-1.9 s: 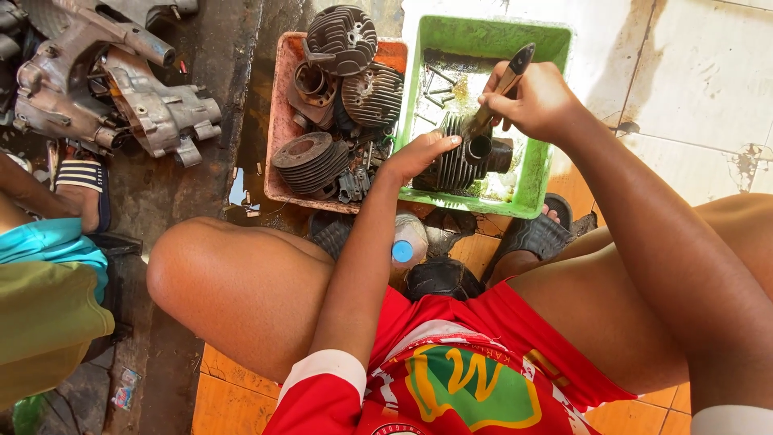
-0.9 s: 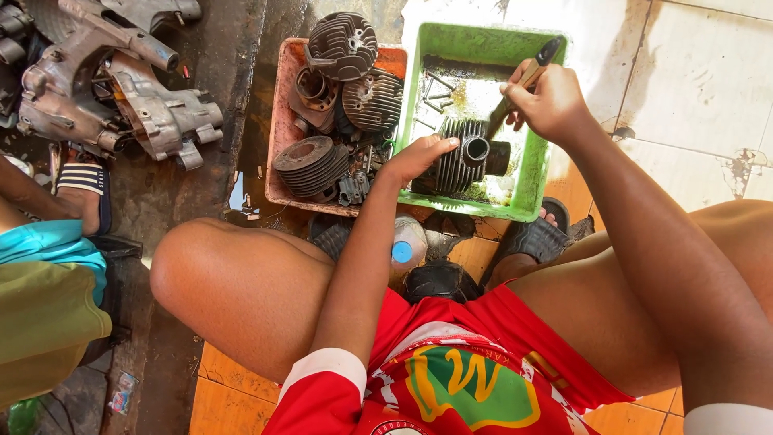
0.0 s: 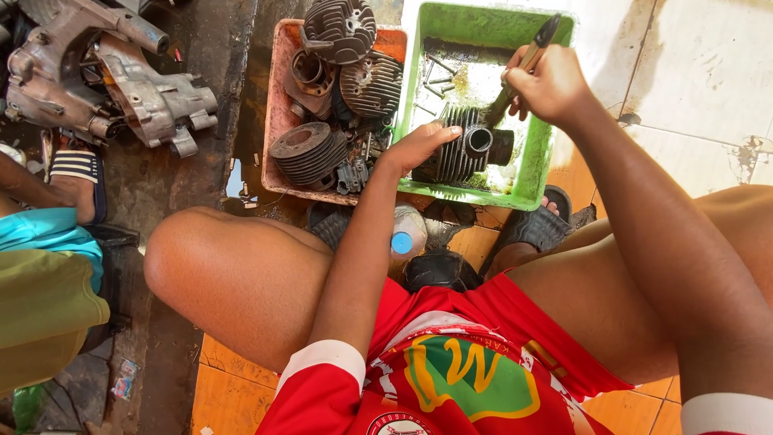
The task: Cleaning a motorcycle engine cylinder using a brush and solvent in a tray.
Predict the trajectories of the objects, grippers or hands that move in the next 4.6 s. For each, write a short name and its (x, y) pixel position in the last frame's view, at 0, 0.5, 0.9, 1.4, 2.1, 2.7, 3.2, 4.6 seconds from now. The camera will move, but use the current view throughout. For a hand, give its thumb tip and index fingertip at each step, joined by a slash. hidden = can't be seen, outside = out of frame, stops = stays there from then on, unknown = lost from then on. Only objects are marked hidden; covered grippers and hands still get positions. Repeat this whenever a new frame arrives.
wooden paintbrush with black tip: (521, 73) (514, 76) (520, 68) (524, 69) (526, 65) (504, 67) (504, 66) (445, 157)
black finned engine cylinder: (467, 146) (466, 145) (468, 145) (469, 146) (467, 145) (467, 144) (468, 144) (467, 130)
left hand: (457, 130)/(441, 125) (457, 128)/(448, 128) (460, 128)/(451, 132) (461, 128)/(454, 132) (461, 125)/(454, 129) (459, 124)/(457, 131) (459, 125)/(459, 134) (453, 106)/(453, 123)
right hand: (516, 76)/(509, 89) (506, 80)/(503, 92) (507, 68)/(509, 78) (509, 73)/(509, 86) (520, 53)/(519, 62) (490, 65)/(494, 71) (493, 66)/(493, 76) (458, 155)/(450, 154)

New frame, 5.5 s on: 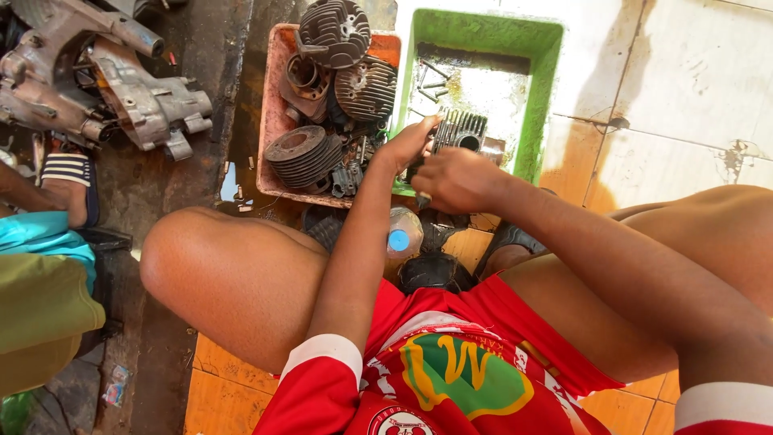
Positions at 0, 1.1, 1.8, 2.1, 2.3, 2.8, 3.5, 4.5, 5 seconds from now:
wooden paintbrush with black tip: (426, 181) (426, 176) (423, 197) (437, 148) (459, 110) (459, 99) (459, 83) (472, 75) (466, 88)
black finned engine cylinder: (461, 138) (459, 134) (458, 142) (446, 169) (458, 154) stops
left hand: (435, 114)/(442, 132) (436, 117)/(442, 134) (432, 114)/(436, 133) (434, 116)/(440, 135) (433, 113)/(447, 136) (454, 152)/(436, 138) (456, 153)/(452, 145) (456, 154)/(441, 135) (453, 155)/(452, 146)
right hand: (423, 196)/(421, 187) (427, 180)/(429, 171) (421, 198)/(427, 192) (433, 157)/(439, 144) (454, 99)/(457, 97) (461, 102)/(457, 103) (446, 91)/(454, 96) (460, 74)/(468, 85) (455, 86)/(458, 93)

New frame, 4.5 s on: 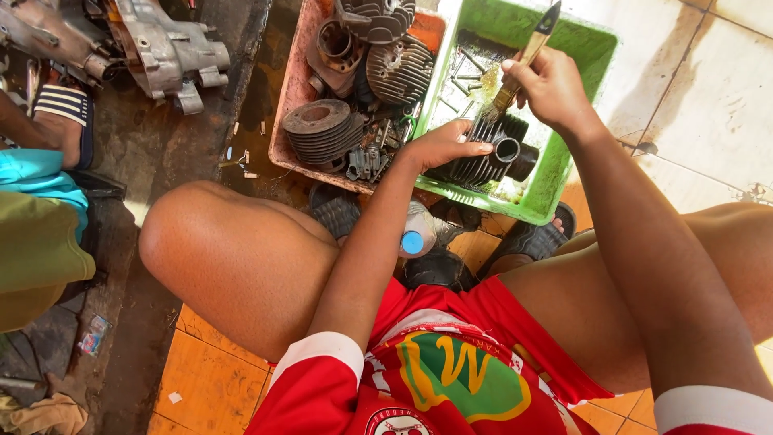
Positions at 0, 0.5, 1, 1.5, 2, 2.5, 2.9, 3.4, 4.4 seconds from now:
wooden paintbrush with black tip: (519, 68) (510, 81) (506, 85) (515, 81) (511, 74) (499, 72) (500, 81) (501, 84) (503, 89)
left hand: (485, 149)/(469, 125) (483, 150)/(480, 139) (485, 153)/(478, 143) (488, 153)/(481, 145) (489, 155)/(471, 129) (486, 156)/(470, 131) (481, 157)/(481, 145) (484, 157)/(482, 144) (485, 165)/(479, 142)
right hand: (507, 65)/(512, 78) (500, 77)/(501, 85) (493, 90)/(495, 88) (505, 72)/(506, 86) (503, 66)/(506, 75) (490, 77)/(495, 73) (489, 79)/(497, 86) (492, 81)/(495, 83) (497, 84)/(505, 86)

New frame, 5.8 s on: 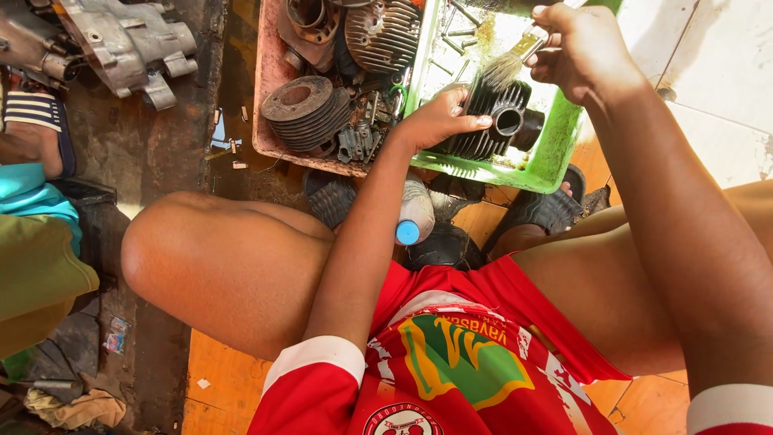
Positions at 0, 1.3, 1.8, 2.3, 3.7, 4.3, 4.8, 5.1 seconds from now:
wooden paintbrush with black tip: (529, 46) (536, 144) (548, 118) (598, 70) (524, 128) (540, 129) (509, 139) (515, 135)
black finned engine cylinder: (493, 120) (478, 115) (478, 113) (480, 114) (475, 124) (492, 122) (471, 133) (474, 129)
left hand: (484, 123)/(467, 92) (468, 114)/(445, 84) (468, 114)/(444, 83) (467, 110)/(447, 83) (485, 130)/(436, 117) (458, 112)/(445, 121) (438, 124)/(438, 131) (442, 124)/(428, 110)
right hand: (545, 11)/(537, 24) (517, 150)/(522, 145) (540, 102)/(546, 109) (582, 65)/(584, 67) (512, 106)/(514, 118) (548, 81)/(534, 91) (511, 119)/(496, 131) (521, 122)/(503, 125)

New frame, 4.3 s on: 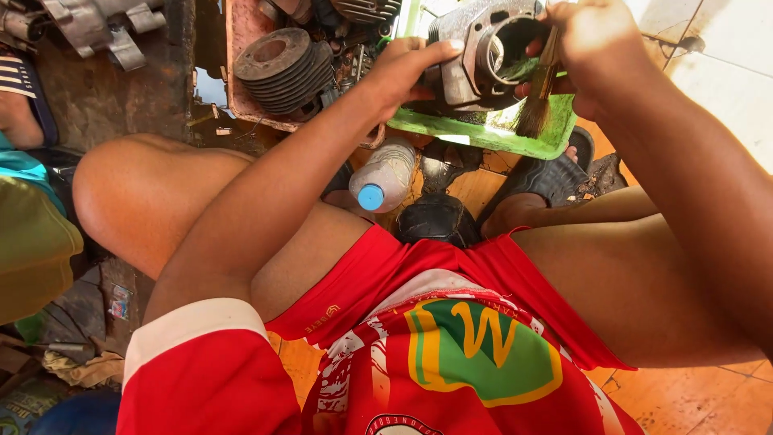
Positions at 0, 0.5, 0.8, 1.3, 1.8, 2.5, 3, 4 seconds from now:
wooden paintbrush with black tip: (546, 66) (510, 81) (518, 77) (548, 57) (524, 73) (534, 66) (551, 58) (558, 5)
black finned engine cylinder: (486, 56) (467, 60) (468, 51) (468, 52) (468, 51) (471, 36) stops
clear plastic bottle with blue cap: (384, 175) (384, 175) (384, 175) (384, 175) (384, 175) (384, 175) (404, 150) (294, 16)
left hand: (451, 51)/(438, 63) (433, 69)/(434, 78) (438, 70)/(425, 55) (433, 68)/(421, 54) (436, 60)/(417, 56) (407, 79)/(377, 100) (402, 194)/(423, 119) (269, 15)/outside
right hand: (556, 4)/(539, 19) (513, 56)/(496, 72) (525, 60)/(505, 65) (539, 46)/(533, 66) (520, 59)/(511, 72) (524, 53)/(522, 51) (527, 54)/(529, 56) outside

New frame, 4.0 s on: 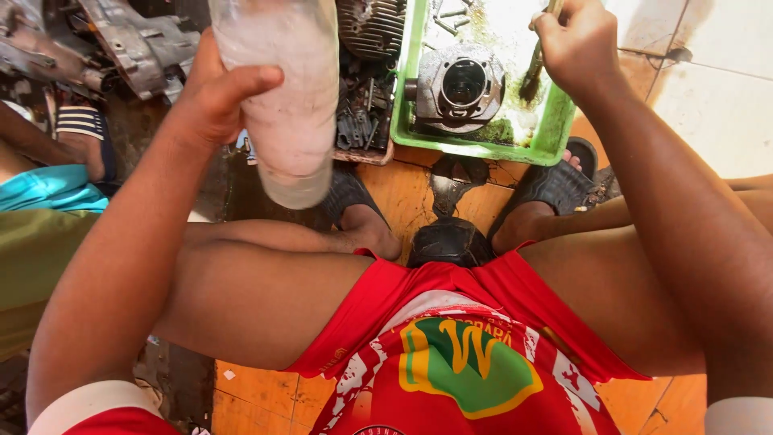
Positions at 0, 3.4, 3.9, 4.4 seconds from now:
wooden paintbrush with black tip: (543, 39) (508, 15) (495, 9) (503, 19)
clear plastic bottle with blue cap: (283, 85) outside hidden hidden
left hand: (270, 79)/(283, 24) (390, 53)/(389, 9) unknown
right hand: (542, 19)/(544, 24) outside/(516, 21) (493, 3)/(499, 6) (496, 17)/(496, 19)

